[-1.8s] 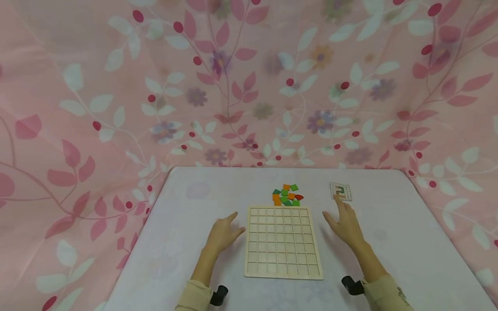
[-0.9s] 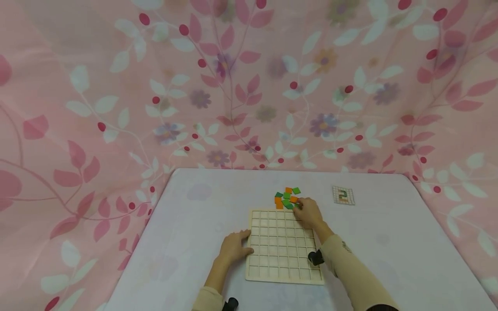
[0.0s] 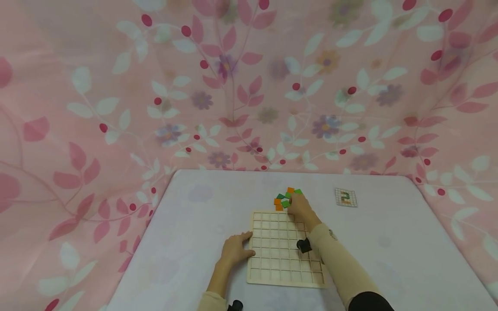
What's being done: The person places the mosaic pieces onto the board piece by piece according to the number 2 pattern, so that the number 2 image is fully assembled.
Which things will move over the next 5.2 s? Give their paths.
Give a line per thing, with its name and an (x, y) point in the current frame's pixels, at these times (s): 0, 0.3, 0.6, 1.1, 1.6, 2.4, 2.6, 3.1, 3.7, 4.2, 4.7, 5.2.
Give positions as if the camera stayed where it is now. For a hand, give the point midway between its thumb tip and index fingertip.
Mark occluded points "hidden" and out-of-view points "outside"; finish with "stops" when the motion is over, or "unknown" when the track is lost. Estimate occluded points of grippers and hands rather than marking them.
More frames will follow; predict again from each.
dark green quarter-circle tile: (298, 205) (300, 204) (302, 203) (298, 204) (297, 205) (296, 205) (297, 205) (299, 208) (298, 222) (300, 224) (295, 225) (292, 225)
right hand: (289, 207) (296, 206) (300, 206) (300, 205) (294, 208) (294, 209) (295, 207) (298, 211) (298, 224) (295, 224) (289, 226) (288, 227)

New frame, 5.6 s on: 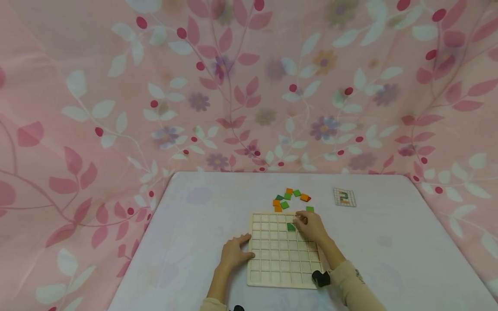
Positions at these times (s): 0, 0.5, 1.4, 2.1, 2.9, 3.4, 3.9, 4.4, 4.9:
light green square tile: (310, 209) (310, 209) (288, 219) (283, 227) stops
orange square tile: (304, 197) (304, 197) (304, 197) (304, 197) (305, 197) (303, 199) (298, 201) (284, 209) (275, 219)
right hand: (294, 218) (311, 211) (285, 221) (281, 228) (301, 198) (304, 201) (296, 203) (284, 211) (274, 223)

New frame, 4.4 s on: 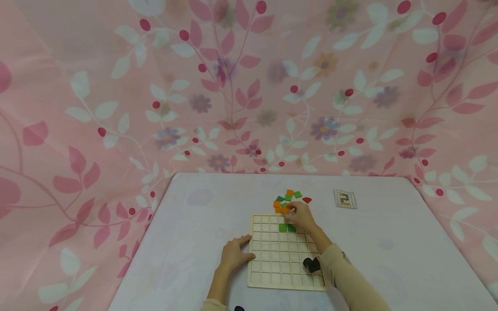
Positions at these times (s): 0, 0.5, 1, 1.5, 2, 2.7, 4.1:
orange square tile: (285, 210) (275, 221) (272, 227) stops
light green square tile: (285, 206) (285, 206) (285, 206) (285, 206) (285, 206) hidden (297, 220)
right hand: (284, 212) (274, 224) (269, 228) (268, 230) (271, 228) (279, 202) (295, 222)

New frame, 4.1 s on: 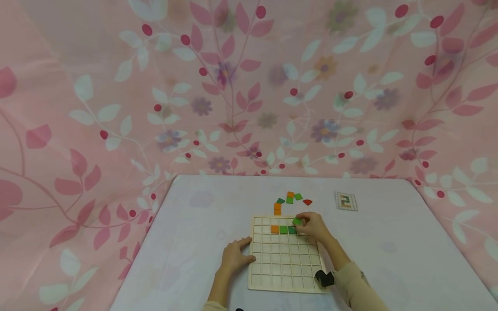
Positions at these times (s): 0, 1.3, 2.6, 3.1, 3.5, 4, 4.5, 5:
light green square tile: (297, 222) (293, 239) stops
dark green quarter-circle tile: (280, 201) (280, 201) (280, 201) (287, 204) (294, 206) stops
right hand: (295, 224) (293, 241) (279, 204) (286, 207) (294, 209) stops

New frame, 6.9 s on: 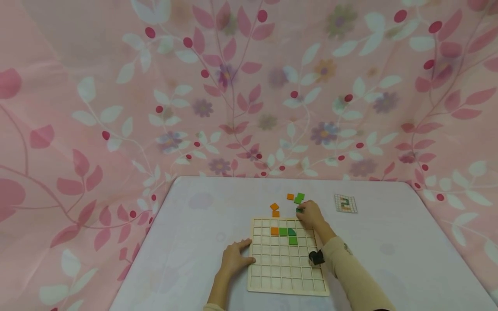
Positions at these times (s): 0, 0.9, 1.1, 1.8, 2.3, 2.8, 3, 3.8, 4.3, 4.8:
dark green quarter-circle tile: (300, 210) (304, 209) (301, 217) (293, 248) stops
right hand: (295, 211) (302, 211) (299, 220) (291, 252) (290, 254) (291, 254) (293, 252) (300, 206) (295, 205) (299, 211)

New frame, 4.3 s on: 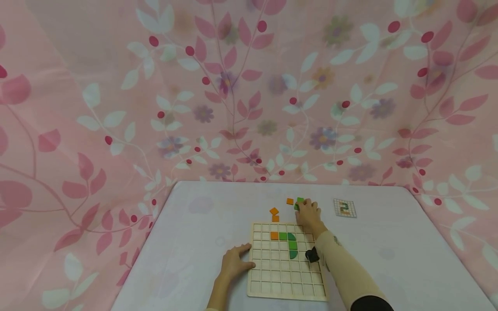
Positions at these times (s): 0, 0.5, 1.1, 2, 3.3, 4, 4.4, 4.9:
light green square tile: (297, 206) (299, 212) (297, 218) (285, 248) (284, 252) stops
right hand: (295, 209) (298, 215) (296, 221) (284, 250) (280, 254) (282, 254) (283, 255) (280, 258)

